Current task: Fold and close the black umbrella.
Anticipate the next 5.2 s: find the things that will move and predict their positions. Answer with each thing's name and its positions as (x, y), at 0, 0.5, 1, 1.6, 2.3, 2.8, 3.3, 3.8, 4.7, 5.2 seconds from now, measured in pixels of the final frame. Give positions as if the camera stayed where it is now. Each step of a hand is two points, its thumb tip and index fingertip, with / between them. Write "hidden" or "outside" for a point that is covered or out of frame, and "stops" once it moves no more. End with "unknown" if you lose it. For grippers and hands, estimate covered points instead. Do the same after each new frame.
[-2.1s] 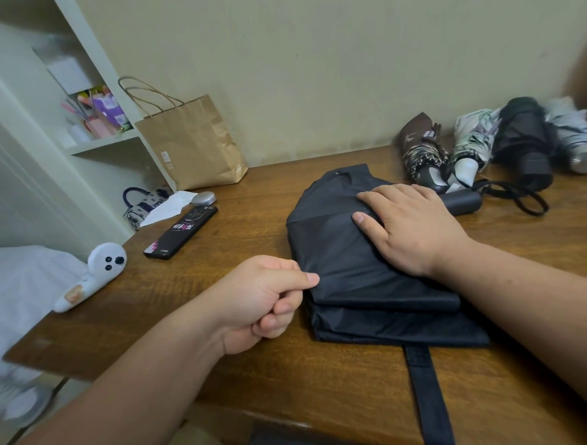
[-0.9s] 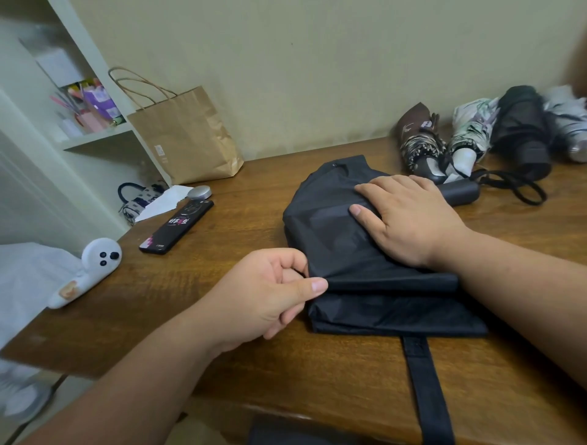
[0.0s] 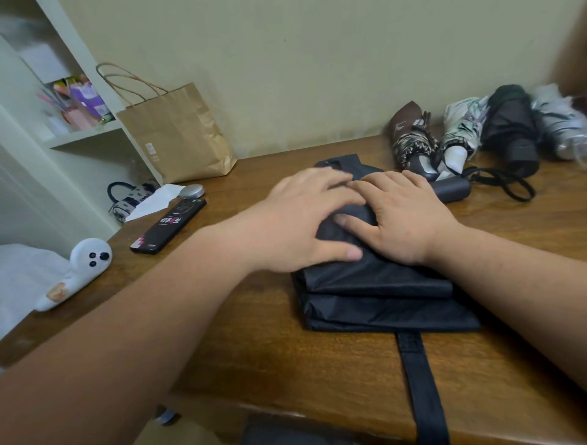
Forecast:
left hand: (363, 251)/(360, 201) (364, 223)/(355, 195) (367, 239)/(390, 205) (369, 256)/(390, 219) (359, 314)/(395, 237) (366, 268)/(388, 243) (314, 304)/(318, 286) (321, 295)/(320, 301) (332, 308)/(336, 307) (331, 295)/(329, 300)
right hand: (339, 213)/(350, 189) (342, 223)/(350, 189) (390, 184)/(412, 191) (437, 311)/(414, 250) (396, 212)/(396, 183) (358, 192)/(359, 186) (338, 221)/(354, 184) stops

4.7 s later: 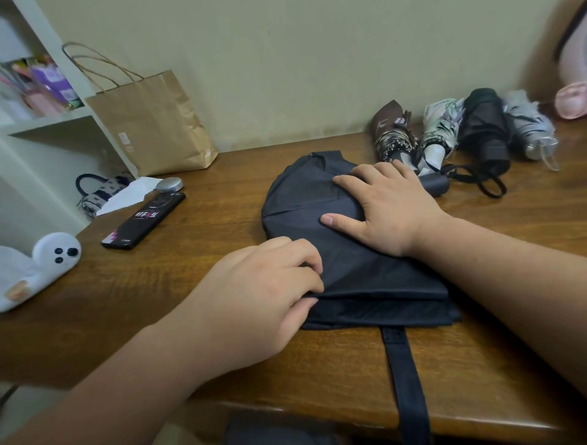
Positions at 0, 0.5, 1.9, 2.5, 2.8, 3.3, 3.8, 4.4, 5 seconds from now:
black folding umbrella with UV print: (347, 234) (346, 235) (348, 236) (353, 237) (348, 237) (343, 229) (344, 225) (340, 221) (336, 215)
left hand: (317, 302)/(322, 301) (317, 289)/(314, 294) (305, 301)/(296, 301) (361, 238)/(351, 239) (377, 296)/(394, 278) unknown
right hand: (325, 214)/(338, 179) (326, 214)/(338, 182) (326, 212)/(338, 182) (333, 214)/(338, 180) (331, 210)/(339, 181) (327, 208)/(339, 182) (324, 210)/(351, 166) (324, 218)/(387, 116) (323, 186)/(367, 102)

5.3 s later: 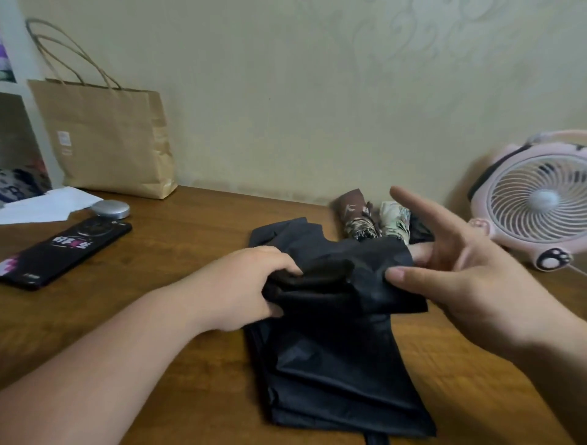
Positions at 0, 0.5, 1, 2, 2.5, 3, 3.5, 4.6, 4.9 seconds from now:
black folding umbrella with UV print: (326, 307) (329, 317) (340, 318) (343, 325) (343, 327) (340, 324) (338, 326) (324, 320) (325, 312)
left hand: (287, 308)/(304, 270) (266, 307)/(271, 280) (305, 311)/(306, 311) (314, 352)/(307, 347) (294, 355)/(270, 374) (287, 357)/(293, 362) (315, 343)/(301, 359) (324, 301)/(344, 286) (328, 310)/(345, 283)
right hand: (394, 277)/(392, 186) (388, 357)/(387, 306) (396, 354)/(404, 304) (394, 364)/(399, 320) (399, 366)/(409, 317) (394, 373)/(394, 368) (392, 398)/(390, 388) (398, 289)/(390, 295) (395, 294)/(391, 296)

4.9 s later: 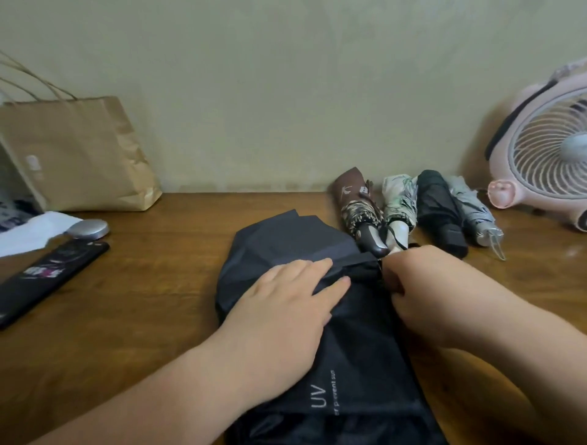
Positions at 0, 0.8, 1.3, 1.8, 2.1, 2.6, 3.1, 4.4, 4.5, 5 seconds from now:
black folding umbrella with UV print: (316, 317) (309, 303) (310, 297) (305, 291) (300, 302) (303, 312) (303, 317) (334, 340) (334, 338) (336, 344)
left hand: (320, 315)/(338, 279) (371, 357)/(354, 264) (366, 358)/(349, 263) (367, 359)/(349, 263) (370, 361)/(348, 266) (372, 369)/(348, 270) (375, 369)/(347, 269) (285, 339)/(289, 323) (291, 350)/(292, 339) (289, 391)/(301, 339)
right hand: (398, 286)/(393, 290) (331, 219)/(332, 209) (305, 188)/(315, 184) (291, 153)/(296, 165) (321, 175)/(328, 185) (371, 210)/(376, 222) (362, 220)/(361, 208) (395, 366)/(395, 375) (396, 367)/(397, 381) (409, 364)/(404, 372)

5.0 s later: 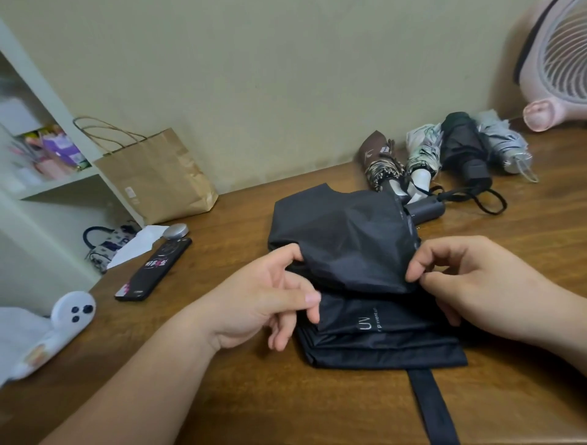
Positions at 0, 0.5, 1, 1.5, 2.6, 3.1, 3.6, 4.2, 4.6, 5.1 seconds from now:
black folding umbrella with UV print: (355, 266) (353, 267) (351, 270) (351, 272) (354, 270) (344, 260) (338, 261) stops
left hand: (322, 296)/(328, 265) (300, 276)/(287, 285) (299, 293)/(295, 289) (310, 284)/(283, 309) (367, 288)/(351, 207) (364, 255)/(342, 220) (350, 268)/(322, 246) (335, 296)/(318, 233) (346, 253)/(344, 207) (354, 315)/(338, 215)
right hand: (421, 275)/(413, 279) (419, 268)/(414, 274) (416, 270)/(407, 271) (416, 268)/(411, 272) (421, 293)/(423, 301) (406, 264)/(407, 261) (340, 274)/(356, 242) (348, 278)/(353, 233) (363, 300)/(339, 224) (307, 268)/(316, 192)

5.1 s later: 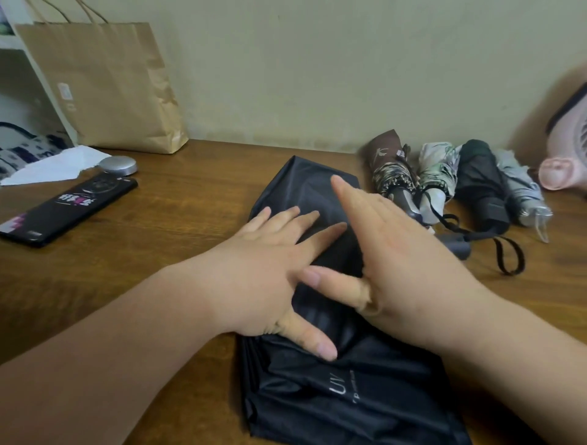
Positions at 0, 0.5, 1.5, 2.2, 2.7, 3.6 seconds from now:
black folding umbrella with UV print: (330, 280) (337, 274) (338, 270) (338, 268) (337, 261) (331, 300)
left hand: (336, 354)/(346, 215) (345, 316)/(335, 210) (321, 275)/(319, 238) (325, 267)/(332, 221) (299, 261)/(324, 226) (276, 275)/(306, 270)
right hand: (300, 282)/(332, 178) (374, 352)/(370, 193) (355, 285)/(347, 207) (335, 161)/(349, 173) (365, 105)/(364, 91) (427, 352)/(395, 309)

